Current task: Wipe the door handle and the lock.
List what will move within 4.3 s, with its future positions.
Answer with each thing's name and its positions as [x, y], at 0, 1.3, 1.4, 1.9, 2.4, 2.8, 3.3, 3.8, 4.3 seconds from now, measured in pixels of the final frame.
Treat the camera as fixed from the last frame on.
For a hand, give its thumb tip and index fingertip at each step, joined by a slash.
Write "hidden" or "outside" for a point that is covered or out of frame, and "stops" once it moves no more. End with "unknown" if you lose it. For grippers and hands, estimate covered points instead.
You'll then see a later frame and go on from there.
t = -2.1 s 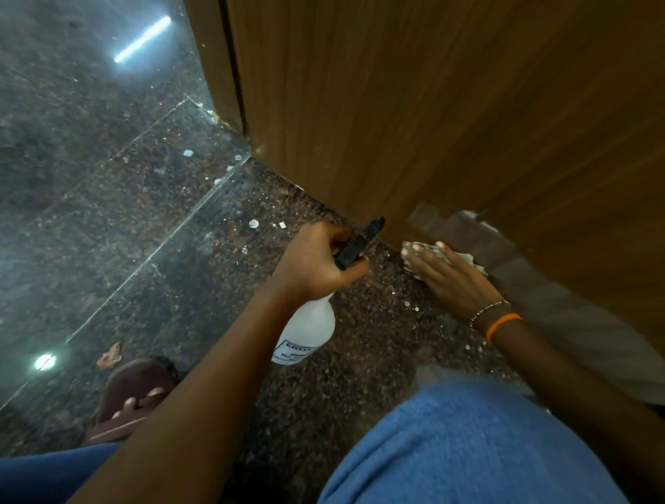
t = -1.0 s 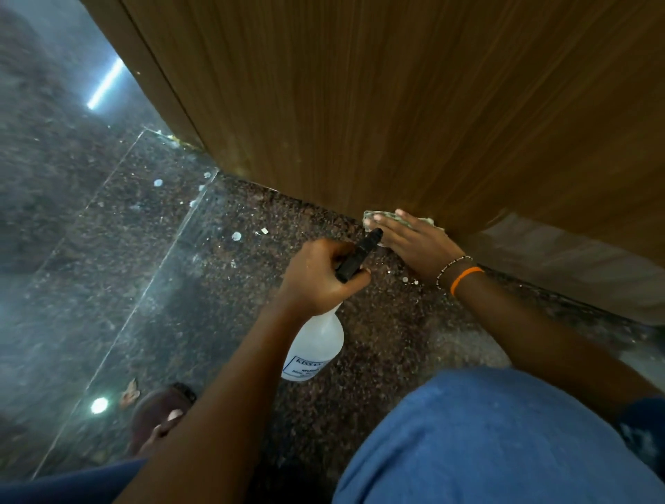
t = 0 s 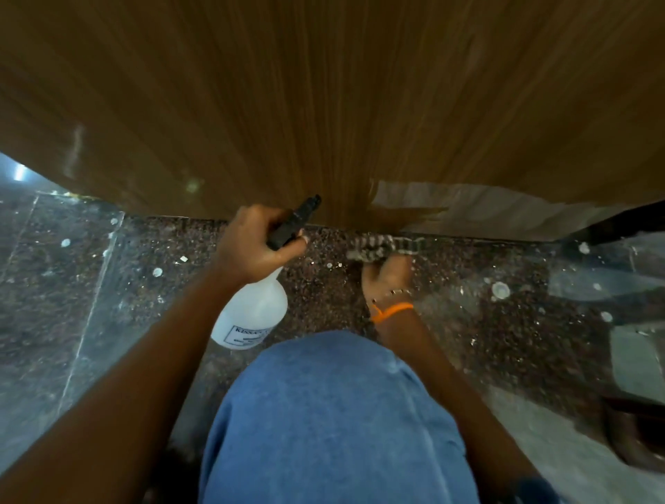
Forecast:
white spray bottle with black nozzle: [261, 293] [320, 261] [328, 258] [370, 259] [361, 267] [383, 268] [408, 276] [428, 272] [426, 278]
striped cleaning cloth: [382, 246] [438, 200] [424, 219] [464, 226] [466, 224] [524, 197] [491, 237] [575, 211] [631, 187]
left hand: [306, 236]/[294, 242] [375, 221]/[364, 225] [387, 219]/[374, 224] [459, 235]/[429, 226] [438, 237]/[407, 234] [462, 239]/[432, 235] [491, 246]/[458, 243] [504, 241]/[471, 237] [502, 252]/[474, 250]
right hand: [371, 251]/[375, 242] [438, 207]/[467, 204] [429, 227]/[452, 233] [446, 223]/[475, 222] [459, 227]/[497, 224] [519, 204]/[569, 199] [495, 240]/[514, 241] [529, 226]/[598, 216] [565, 208]/[663, 191]

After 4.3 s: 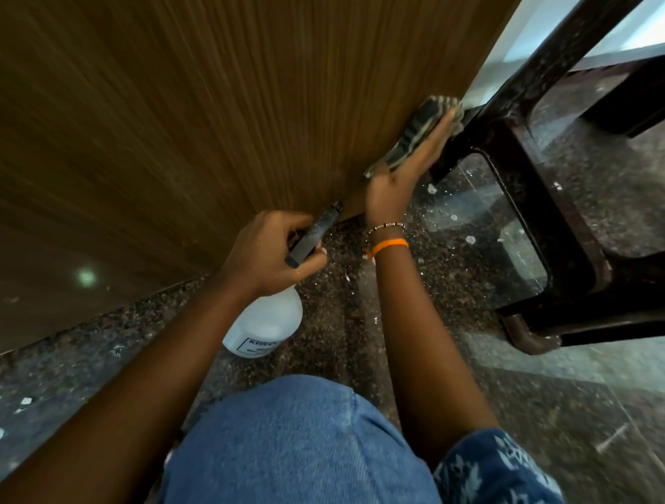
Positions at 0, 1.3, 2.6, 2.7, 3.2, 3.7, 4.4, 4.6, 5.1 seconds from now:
white spray bottle with black nozzle: [270, 304] [92, 369] hidden hidden hidden hidden hidden hidden hidden
striped cleaning cloth: [416, 133] [186, 268] hidden hidden hidden hidden hidden hidden hidden
left hand: [326, 246]/[309, 252] [103, 295]/[113, 299] unknown
right hand: [378, 172]/[440, 126] [170, 288]/[177, 273] unknown

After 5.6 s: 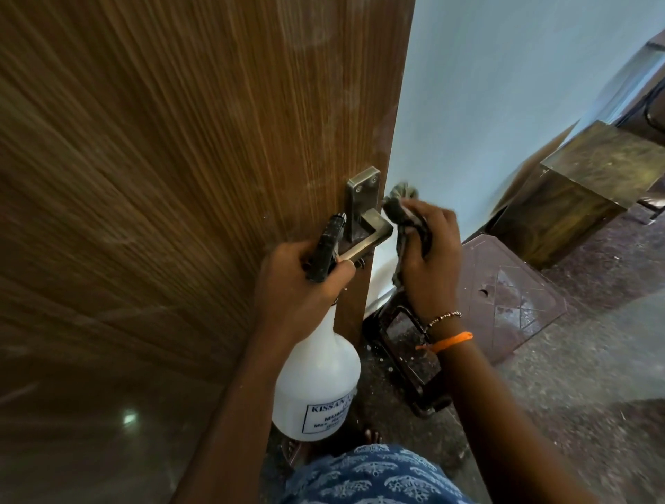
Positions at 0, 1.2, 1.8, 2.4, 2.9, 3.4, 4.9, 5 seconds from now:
white spray bottle with black nozzle: [319, 349] [323, 346] [319, 359] [330, 352] [330, 352] [330, 354] [305, 377] [308, 373]
striped cleaning cloth: [404, 220] [393, 191] [408, 205] [385, 224] [379, 216] [390, 221] [348, 285] [363, 289]
left hand: [351, 259]/[339, 274] [360, 263]/[347, 278] [349, 268]/[338, 281] [359, 269]/[349, 279] [356, 272]/[350, 281] [357, 271]/[348, 281] [334, 294]/[327, 301] [334, 290]/[327, 301]
right hand: [412, 229]/[403, 204] [408, 196]/[394, 168] [419, 207]/[403, 186] [408, 221]/[374, 217] [394, 227]/[373, 210] [405, 223]/[382, 201] [367, 277]/[352, 253] [377, 281]/[369, 251]

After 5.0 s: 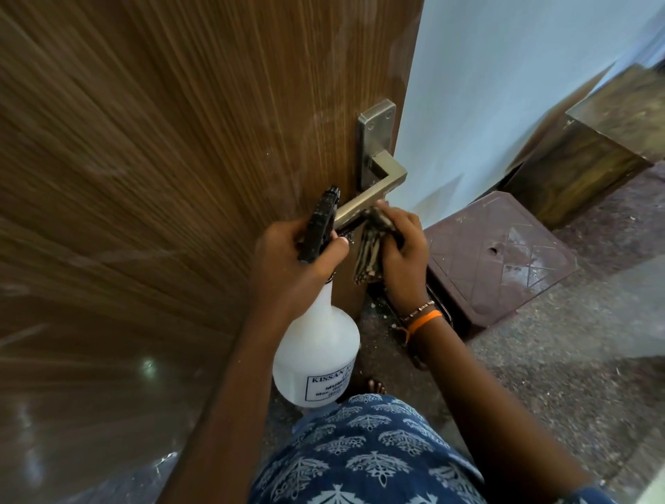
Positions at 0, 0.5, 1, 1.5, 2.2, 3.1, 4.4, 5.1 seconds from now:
white spray bottle with black nozzle: [317, 320] [306, 318] [311, 310] [317, 308] [317, 312] [331, 308] [335, 302] [295, 307]
striped cleaning cloth: [372, 241] [349, 222] [391, 165] [400, 202] [393, 220] [393, 125] [404, 194] [298, 96]
left hand: [343, 237]/[335, 249] [322, 235]/[322, 247] [330, 229]/[331, 238] [339, 225]/[333, 237] [341, 222]/[331, 234] [359, 215]/[348, 231] [356, 206]/[352, 217] [303, 205]/[295, 233]
right hand: [387, 233]/[379, 201] [352, 227]/[353, 201] [406, 185]/[383, 166] [404, 187]/[403, 157] [400, 216]/[410, 199] [417, 141]/[386, 116] [411, 185]/[394, 167] [299, 114]/[282, 79]

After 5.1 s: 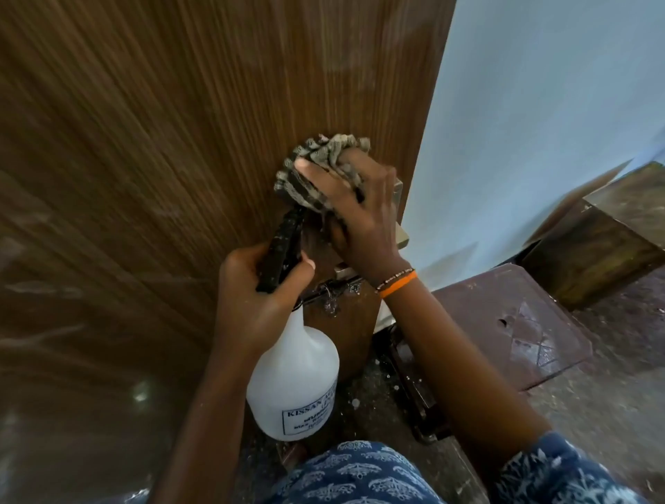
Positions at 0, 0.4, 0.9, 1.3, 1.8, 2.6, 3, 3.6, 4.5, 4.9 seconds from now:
white spray bottle with black nozzle: [291, 343] [264, 356] [253, 377] [278, 381] [308, 371] [298, 364] [314, 356] [315, 344] [332, 346] [333, 345]
striped cleaning cloth: [320, 171] [344, 143] [301, 248] [323, 257] [347, 309] [349, 300] [374, 261] [394, 218] [395, 192] [418, 220]
left hand: [311, 256]/[302, 277] [276, 266]/[278, 280] [270, 294]/[279, 296] [314, 296]/[314, 305] [338, 289]/[335, 300] [329, 283]/[328, 292] [345, 280]/[341, 286] [348, 268]/[342, 283] [370, 269]/[361, 280] [372, 270]/[363, 280]
right hand: [319, 184]/[309, 159] [319, 161]/[350, 136] [298, 271]/[295, 241] [290, 285]/[317, 255] [335, 314]/[349, 294] [356, 289]/[341, 282] [363, 259]/[372, 255] [397, 237]/[383, 220] [412, 215]/[393, 193] [430, 233]/[415, 207]

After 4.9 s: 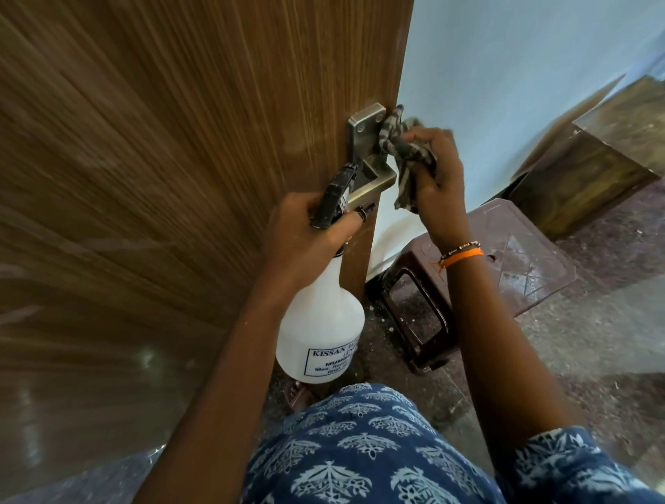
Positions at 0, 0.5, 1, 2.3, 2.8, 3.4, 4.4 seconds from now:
white spray bottle with black nozzle: [322, 297] [323, 297] [324, 301] [289, 314] [294, 316] [302, 308] [286, 317]
striped cleaning cloth: [404, 154] [396, 167] [407, 201] [377, 259] [341, 253] [351, 232] [347, 246]
left hand: [356, 213]/[348, 226] [355, 214]/[349, 225] [350, 221]/[352, 229] [305, 235]/[313, 244] [316, 242]/[319, 251] [320, 234]/[327, 241] [296, 242]/[310, 243]
right hand: [417, 168]/[400, 139] [399, 183]/[386, 156] [409, 205]/[408, 183] [380, 259]/[397, 248] [342, 257]/[352, 250] [348, 234]/[365, 231] [354, 255]/[353, 233]

